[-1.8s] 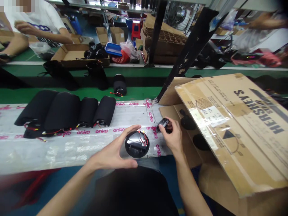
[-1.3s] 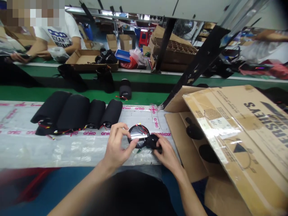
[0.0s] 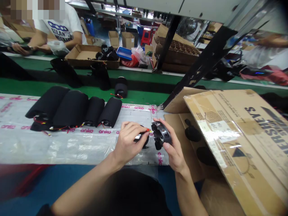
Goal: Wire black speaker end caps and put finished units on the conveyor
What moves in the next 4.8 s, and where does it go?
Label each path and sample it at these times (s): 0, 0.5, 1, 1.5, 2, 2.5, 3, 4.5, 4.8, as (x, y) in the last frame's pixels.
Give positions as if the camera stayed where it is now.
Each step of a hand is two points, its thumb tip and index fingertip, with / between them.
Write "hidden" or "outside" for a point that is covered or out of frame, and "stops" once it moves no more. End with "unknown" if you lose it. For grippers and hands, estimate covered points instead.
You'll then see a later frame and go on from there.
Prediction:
black end cap with strap: (161, 134) (156, 135) (157, 134) (157, 133) (157, 134) (155, 135) (152, 138) (140, 136) (141, 136)
left hand: (148, 131)/(149, 133) (145, 134)/(146, 129) (143, 134)/(148, 134) (146, 132)/(150, 132) (146, 133)/(147, 133) (145, 136)/(145, 136) (144, 136)/(144, 134) (139, 132)/(141, 132) (144, 132)/(145, 133)
right hand: (165, 142)/(160, 121) (153, 141)/(154, 120) (162, 134)/(156, 121) (156, 138)/(155, 120) (157, 142)/(154, 120) (155, 145)/(151, 121) (148, 153)/(149, 123) (147, 143)/(149, 129) (138, 150)/(146, 127)

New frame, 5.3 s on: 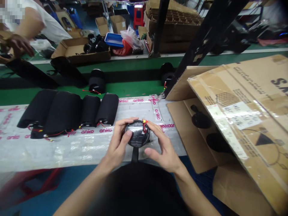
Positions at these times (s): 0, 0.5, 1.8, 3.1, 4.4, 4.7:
black cylindrical speaker body: (137, 136) (136, 137) (135, 136) (114, 70) (97, 72) (97, 72)
black end cap with strap: (137, 133) (135, 134) (134, 134) (111, 58) (91, 59) (91, 59)
black cylindrical speaker body: (96, 81) (96, 81) (96, 81) (53, 52) (139, 134) (139, 134)
left hand: (130, 130)/(132, 121) (122, 131)/(129, 125) (128, 128)/(140, 121) (77, 70)/(57, 36) (138, 140)/(131, 122) (139, 142)/(132, 123)
right hand: (141, 148)/(143, 124) (148, 137)/(147, 128) (147, 144)/(146, 122) (115, 74)/(121, 61) (143, 139)/(145, 122) (148, 148)/(152, 138)

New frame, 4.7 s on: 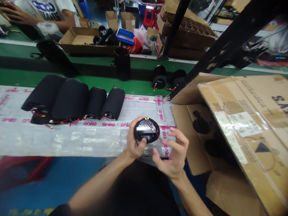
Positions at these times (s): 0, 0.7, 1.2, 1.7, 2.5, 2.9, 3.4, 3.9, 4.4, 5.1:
black cylindrical speaker body: (146, 131) (147, 132) (150, 131) (151, 131) (154, 133) (155, 131) (154, 133) (154, 133) (153, 133) (151, 134)
black end cap with strap: (201, 126) (201, 126) (201, 126) (201, 126) (184, 122) (163, 122) (165, 124) (179, 133) (172, 131) (170, 130)
left hand: (146, 138)/(140, 119) (145, 141)/(144, 133) (146, 141)/(144, 140) (143, 140)/(144, 140) (162, 137)/(158, 132) (162, 130)/(159, 132) (160, 127)/(159, 127) (162, 127)/(162, 129) (162, 129)/(161, 129) (158, 127)/(158, 128)
right hand: (153, 145)/(162, 135) (152, 141)/(151, 144) (153, 142)/(149, 141) (155, 141)/(151, 139) (178, 122)/(190, 114) (163, 129)/(170, 119) (168, 123)/(164, 113) (192, 141)/(180, 117) (180, 138)/(172, 117) (180, 135)/(169, 117)

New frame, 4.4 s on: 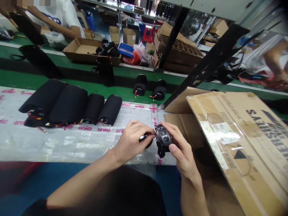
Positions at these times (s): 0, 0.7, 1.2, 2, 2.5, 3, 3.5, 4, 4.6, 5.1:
black cylindrical speaker body: (145, 139) (144, 139) (141, 137) (142, 137) (139, 139) (142, 139) (143, 139) stops
black end cap with strap: (163, 137) (162, 137) (161, 137) (159, 137) (149, 140) (142, 136) (144, 136) stops
left hand: (155, 135)/(153, 136) (151, 134)/(151, 134) (148, 133)/(149, 135) (148, 135)/(149, 136) (142, 136)/(147, 135) (136, 132)/(141, 124) (132, 138)/(136, 128) (133, 132)/(145, 125) (135, 132)/(145, 126) (135, 132)/(146, 127)
right hand: (170, 144)/(163, 125) (170, 141)/(162, 124) (169, 132)/(159, 125) (167, 138)/(158, 123) (149, 155)/(153, 126) (141, 149)/(148, 126) (152, 140)/(152, 133) (152, 141)/(153, 132) (146, 150)/(151, 131) (147, 151)/(149, 128)

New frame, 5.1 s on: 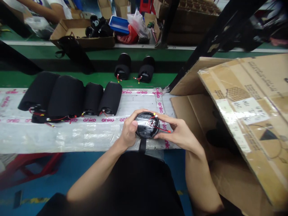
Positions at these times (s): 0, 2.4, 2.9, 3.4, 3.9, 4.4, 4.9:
black cylindrical speaker body: (146, 127) (114, 48) (98, 53) (90, 54) stops
black end cap with strap: (147, 125) (109, 30) (92, 39) (82, 36) stops
black cylindrical speaker body: (122, 67) (82, 17) (110, 116) (133, 121) (138, 125) (140, 125) (141, 126)
left hand: (136, 120)/(149, 113) (88, 40)/outside (121, 126)/(118, 97) (139, 131)/(123, 108) (139, 133)/(131, 114) (137, 136)/(136, 134) (136, 135)/(140, 137)
right hand: (152, 138)/(152, 113) (108, 50)/(114, 44) (103, 60)/(105, 56) (138, 137)/(138, 110) (144, 132)/(145, 114) (143, 130)/(149, 112) (145, 136)/(142, 135)

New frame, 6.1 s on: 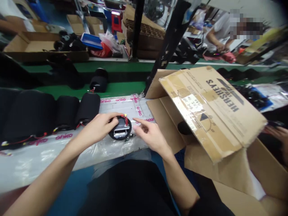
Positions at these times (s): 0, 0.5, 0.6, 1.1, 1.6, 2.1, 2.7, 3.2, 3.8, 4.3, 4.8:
black cylindrical speaker body: (120, 127) (119, 128) (120, 127) (119, 128) (125, 126) (123, 127) (122, 128) (122, 127) (119, 130) (120, 131) (119, 134)
black end cap with strap: (184, 128) (175, 126) (167, 122) (158, 121) (139, 124) (142, 124) (142, 123) (140, 121) (130, 127) (119, 128) (117, 131)
left hand: (120, 118)/(125, 118) (122, 117)/(126, 119) (120, 119)/(125, 121) (112, 120)/(112, 121) (132, 122)/(128, 121) (129, 123)/(130, 123) (131, 124)/(132, 124) (131, 123)/(132, 123) (121, 125)/(121, 123) (111, 124)/(120, 115) (104, 132)/(110, 126)
right hand: (136, 124)/(134, 120) (163, 130)/(171, 121) (160, 128)/(166, 118) (156, 121)/(156, 112) (138, 130)/(133, 117) (146, 114)/(135, 116) (143, 122)/(137, 114) (146, 127)/(138, 110) (131, 141)/(128, 112) (128, 128)/(129, 113) (130, 130)/(129, 125)

